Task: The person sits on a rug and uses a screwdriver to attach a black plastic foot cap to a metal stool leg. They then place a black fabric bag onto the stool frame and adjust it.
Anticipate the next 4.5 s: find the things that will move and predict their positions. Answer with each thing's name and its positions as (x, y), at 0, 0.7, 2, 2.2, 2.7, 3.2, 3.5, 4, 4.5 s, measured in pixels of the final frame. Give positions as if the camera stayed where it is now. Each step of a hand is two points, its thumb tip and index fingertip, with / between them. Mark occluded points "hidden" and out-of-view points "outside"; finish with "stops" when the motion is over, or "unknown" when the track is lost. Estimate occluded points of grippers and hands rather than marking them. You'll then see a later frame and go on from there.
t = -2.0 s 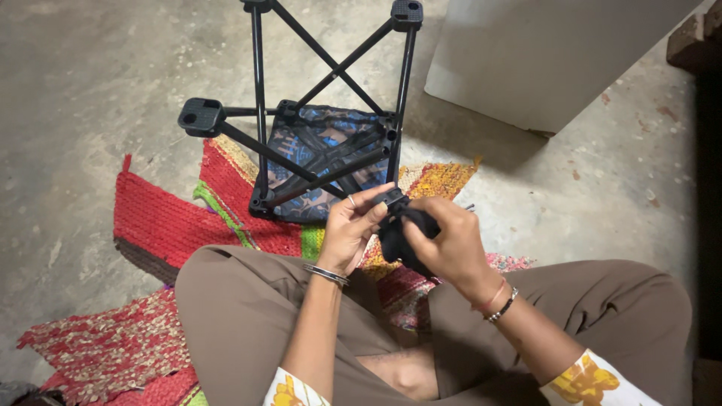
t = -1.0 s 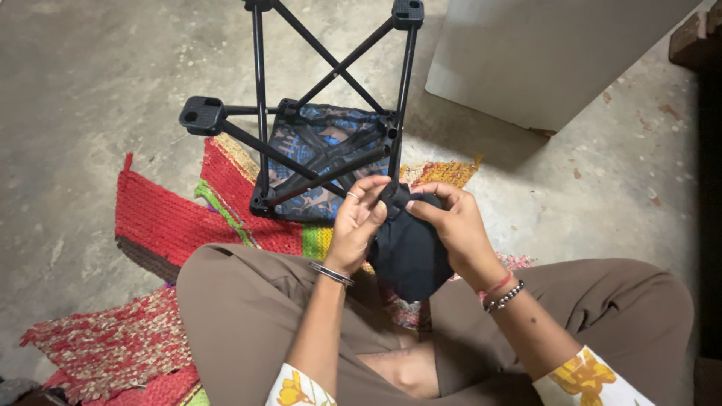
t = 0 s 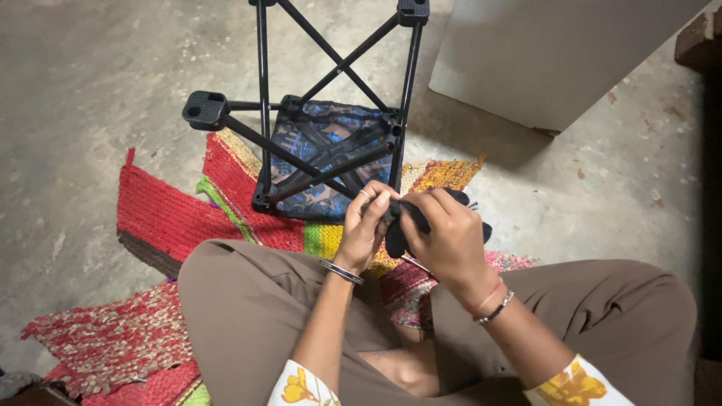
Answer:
black plastic foot cap: (389, 210) (383, 211) (381, 214) (384, 217) (380, 218) (373, 221) (376, 225) (367, 219) (387, 225)
black fabric bag: (426, 228) (412, 227) (407, 254) (419, 240) (433, 232) (432, 232) (437, 230) (412, 238) (407, 248)
left hand: (385, 197)/(393, 200) (357, 191)/(379, 198) (355, 207)/(383, 182) (353, 193)/(390, 188) (359, 187)/(406, 186) (353, 189)/(386, 195) (362, 191)/(393, 191) (340, 186)/(375, 185) (359, 191)/(406, 192)
right hand: (405, 212)/(409, 200) (412, 201)/(415, 187) (405, 242)/(395, 224) (401, 245)/(390, 230) (397, 215)/(388, 204) (380, 239)/(377, 229) (384, 221)/(383, 211) (412, 212)/(411, 201) (400, 217)/(403, 204)

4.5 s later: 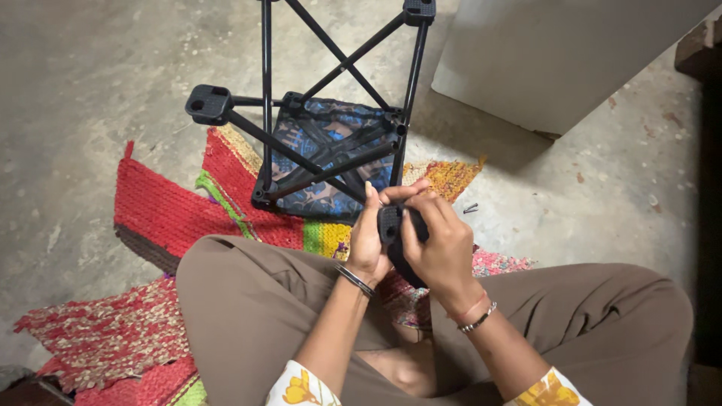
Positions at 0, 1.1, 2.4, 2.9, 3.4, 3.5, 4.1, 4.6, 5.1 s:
black plastic foot cap: (393, 223) (423, 196) (413, 199) (407, 205) (406, 204) (402, 207) (405, 214) (396, 209) (405, 207)
black fabric bag: (413, 246) (445, 233) (430, 234) (425, 236) (423, 240) (422, 230) (438, 234) (418, 239) (453, 224)
left hand: (365, 188)/(412, 191) (395, 169)/(429, 167) (387, 173)/(418, 180) (381, 174)/(415, 188) (376, 177)/(409, 190) (377, 178)/(414, 197) (369, 177)/(405, 191) (359, 173)/(398, 188) (362, 174)/(416, 192)
right hand: (407, 215)/(410, 202) (438, 207)/(443, 196) (419, 219)/(419, 207) (425, 198)/(425, 189) (423, 197)/(424, 186) (412, 216)/(411, 205) (436, 194)/(438, 183) (409, 226)/(408, 216) (411, 234)/(405, 222)

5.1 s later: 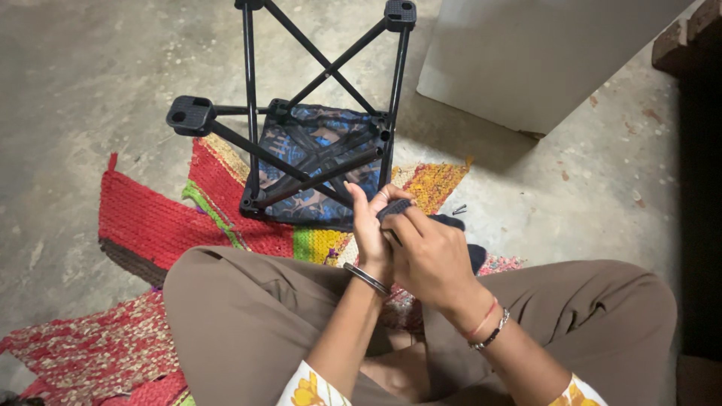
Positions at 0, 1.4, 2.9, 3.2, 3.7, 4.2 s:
black plastic foot cap: (390, 214) (380, 213) (355, 212) (356, 217) (354, 213) (363, 217)
black fabric bag: (438, 230) (404, 250) (389, 259) (390, 255) (401, 252) (403, 263)
left hand: (347, 183)/(401, 199) (332, 178)/(376, 190) (305, 181)/(347, 191) (307, 181)/(353, 198) (307, 180)/(346, 190) (313, 177)/(358, 195)
right hand: (396, 242)/(390, 230) (394, 233)/(393, 220) (387, 234)/(377, 206) (393, 240)/(382, 218) (399, 225)/(402, 210) (387, 221)/(395, 206)

